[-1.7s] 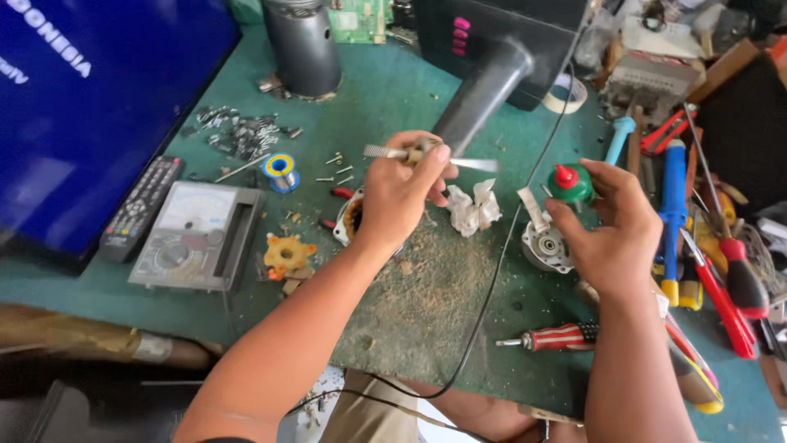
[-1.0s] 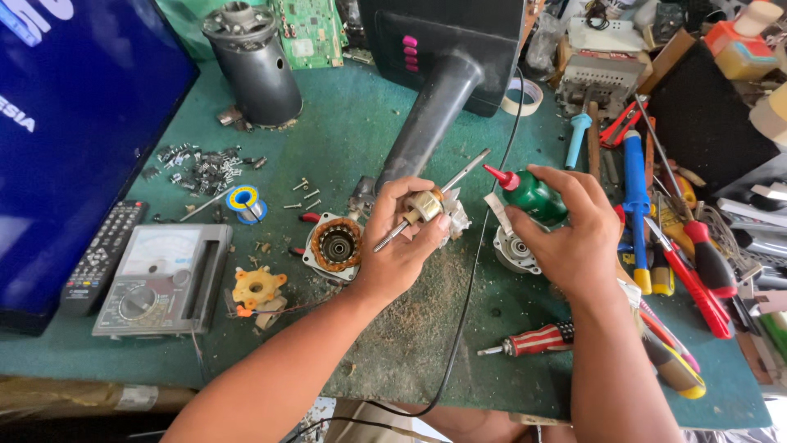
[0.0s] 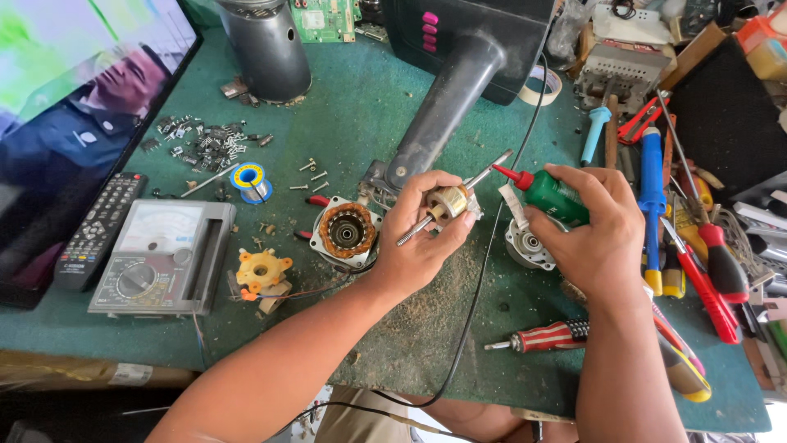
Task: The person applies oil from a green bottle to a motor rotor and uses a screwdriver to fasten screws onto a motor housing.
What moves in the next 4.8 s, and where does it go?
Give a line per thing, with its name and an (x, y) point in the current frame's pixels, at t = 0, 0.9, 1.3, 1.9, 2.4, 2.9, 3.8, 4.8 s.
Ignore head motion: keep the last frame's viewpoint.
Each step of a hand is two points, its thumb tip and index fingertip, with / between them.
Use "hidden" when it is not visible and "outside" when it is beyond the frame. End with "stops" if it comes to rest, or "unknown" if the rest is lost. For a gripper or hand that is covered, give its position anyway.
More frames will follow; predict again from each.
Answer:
right hand: (531, 207)/(552, 169) (540, 210)/(557, 169) (540, 211)/(556, 171) (546, 213)/(557, 173) (544, 214)/(556, 175) (557, 199)/(577, 166) (561, 193)/(567, 186) (565, 189)/(572, 190)

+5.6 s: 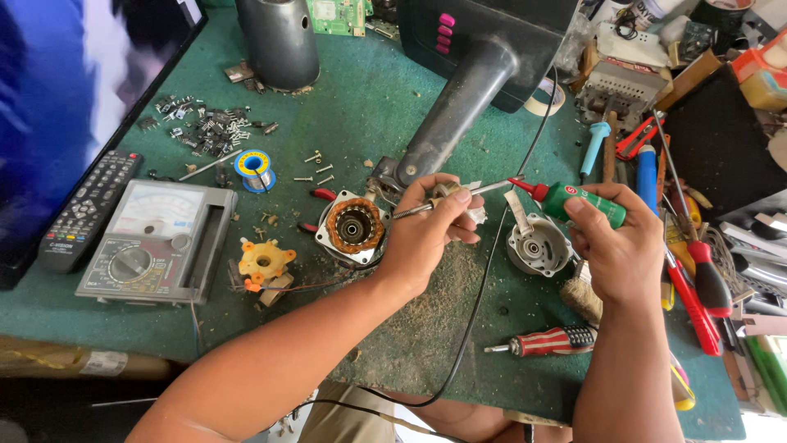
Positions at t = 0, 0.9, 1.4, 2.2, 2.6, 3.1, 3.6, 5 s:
motor rotor with steel shaft: (448, 198) (443, 194) (441, 185) (470, 199) (463, 191) (454, 171) (470, 181) (473, 192)
green oil bottle with red nozzle: (578, 203) (595, 191) (563, 173) stops
left hand: (465, 198)/(460, 183) (443, 180)/(454, 192) (435, 159)/(452, 188) (477, 187)/(480, 182) (476, 215)/(476, 175) (456, 199)/(458, 171) (478, 205)/(476, 163) (484, 218)/(479, 172)
right hand: (573, 199)/(579, 200) (599, 193)/(615, 190) (550, 178)/(581, 161) (541, 203)/(546, 200) (530, 206)/(535, 200) (508, 189)/(520, 183) (510, 196)/(522, 199) (504, 204)/(507, 210)

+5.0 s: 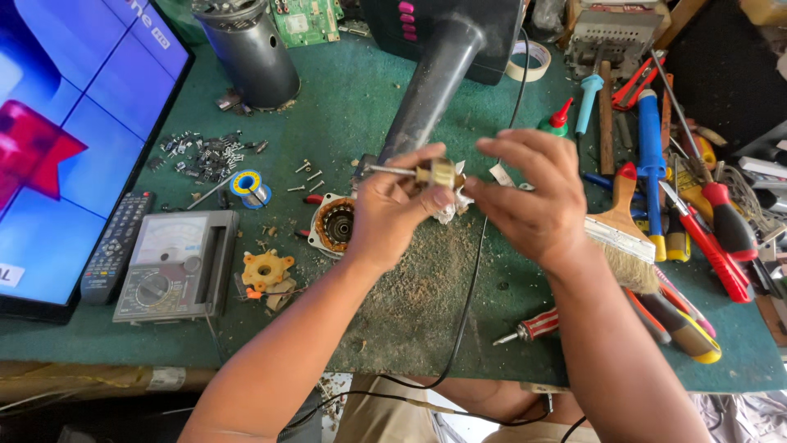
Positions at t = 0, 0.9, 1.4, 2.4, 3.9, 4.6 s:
motor rotor with steel shaft: (439, 175) (423, 167) (418, 160) (398, 146) (395, 154) (407, 162)
green oil bottle with red nozzle: (552, 129) (552, 129) (552, 129) (552, 129) (537, 159) (543, 168)
left hand: (452, 199)/(443, 154) (437, 190)/(424, 139) (429, 183)/(416, 137) (407, 152)/(389, 122) (405, 160)/(389, 132) (426, 173)/(407, 141)
right hand: (467, 182)/(470, 187) (483, 174)/(493, 163) (483, 172)/(490, 164) (544, 150)/(584, 129) (535, 174)/(539, 138) (535, 171)/(535, 159)

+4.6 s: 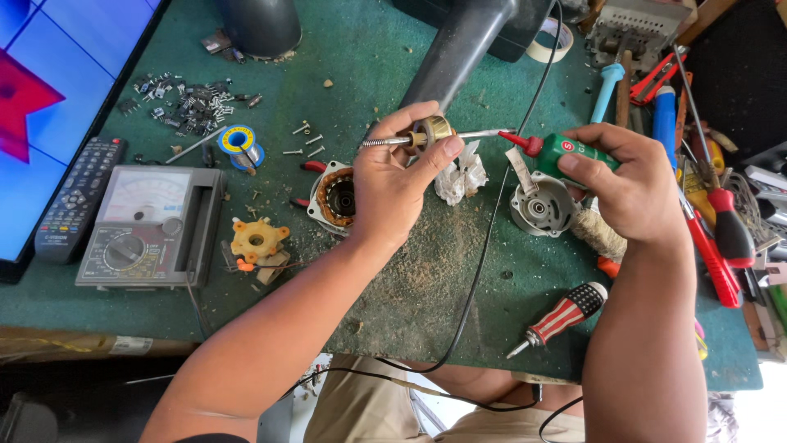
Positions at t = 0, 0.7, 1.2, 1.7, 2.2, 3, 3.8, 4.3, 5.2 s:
motor rotor with steel shaft: (433, 134) (438, 140) (438, 141) (439, 142) (419, 133) (436, 142) (477, 155) (470, 152) (481, 155)
green oil bottle with red nozzle: (571, 156) (571, 158) (571, 159) (574, 156) (599, 128) (574, 130) stops
left hand: (454, 148)/(436, 110) (457, 153)/(442, 115) (461, 156)/(444, 121) (461, 153)/(445, 121) (423, 125)/(417, 110) (437, 124)/(445, 132) (486, 186)/(474, 131) (480, 187)/(463, 137) (484, 182)/(481, 126)
right hand: (564, 158)/(562, 146) (563, 155)/(564, 152) (566, 155)/(564, 151) (568, 153)/(567, 150) (596, 131)/(605, 91) (504, 167)/(541, 109) (505, 150)/(507, 150) (503, 172)/(508, 147) (500, 174)/(506, 161)

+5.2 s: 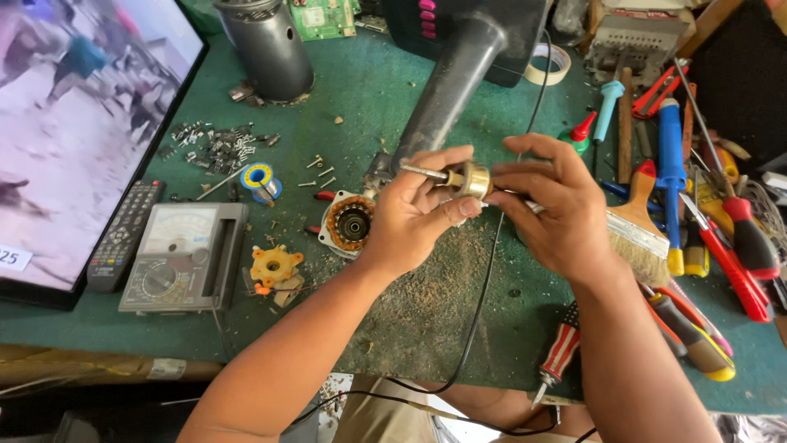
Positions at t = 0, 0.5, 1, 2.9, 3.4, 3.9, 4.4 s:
motor rotor with steel shaft: (471, 180) (471, 184) (456, 164) (376, 149) (363, 122) (385, 125) (345, 119)
crumpled white tissue: (465, 212) (465, 212) (465, 212) (465, 212) (465, 212) (479, 197) (490, 187)
left hand: (474, 205)/(469, 154) (476, 215)/(466, 144) (456, 192)/(446, 135) (378, 146)/(352, 118) (367, 128)/(350, 115) (386, 137)/(362, 97) (344, 127)/(327, 105)
right hand: (491, 196)/(496, 184) (493, 200)/(497, 186) (514, 189)/(519, 175) (643, 135)/(647, 153) (498, 192)/(507, 173) (520, 179)/(526, 188) (509, 184)/(515, 163)

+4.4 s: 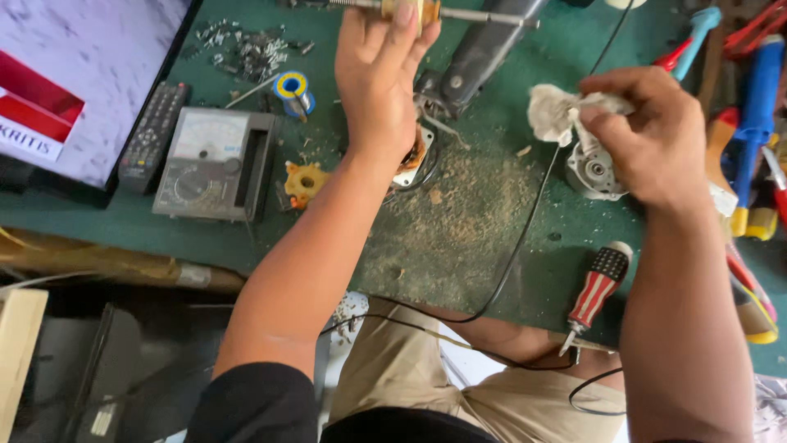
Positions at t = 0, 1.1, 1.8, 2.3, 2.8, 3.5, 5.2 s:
motor rotor with steel shaft: (412, 9) (503, 46) (486, 154) (539, 91) (480, 73) (403, 49) (416, 51)
crumpled white tissue: (563, 113) outside (686, 379) (693, 399) (693, 389) (695, 387) hidden
left hand: (411, 18)/outside (493, 44)/outside (528, 168)/(518, 131) (575, 88)/(561, 97) unknown
right hand: (582, 114)/(593, 89) outside (720, 368)/(682, 356) (718, 393)/(688, 384) (707, 407)/(699, 377) (690, 404)/(692, 393) unknown

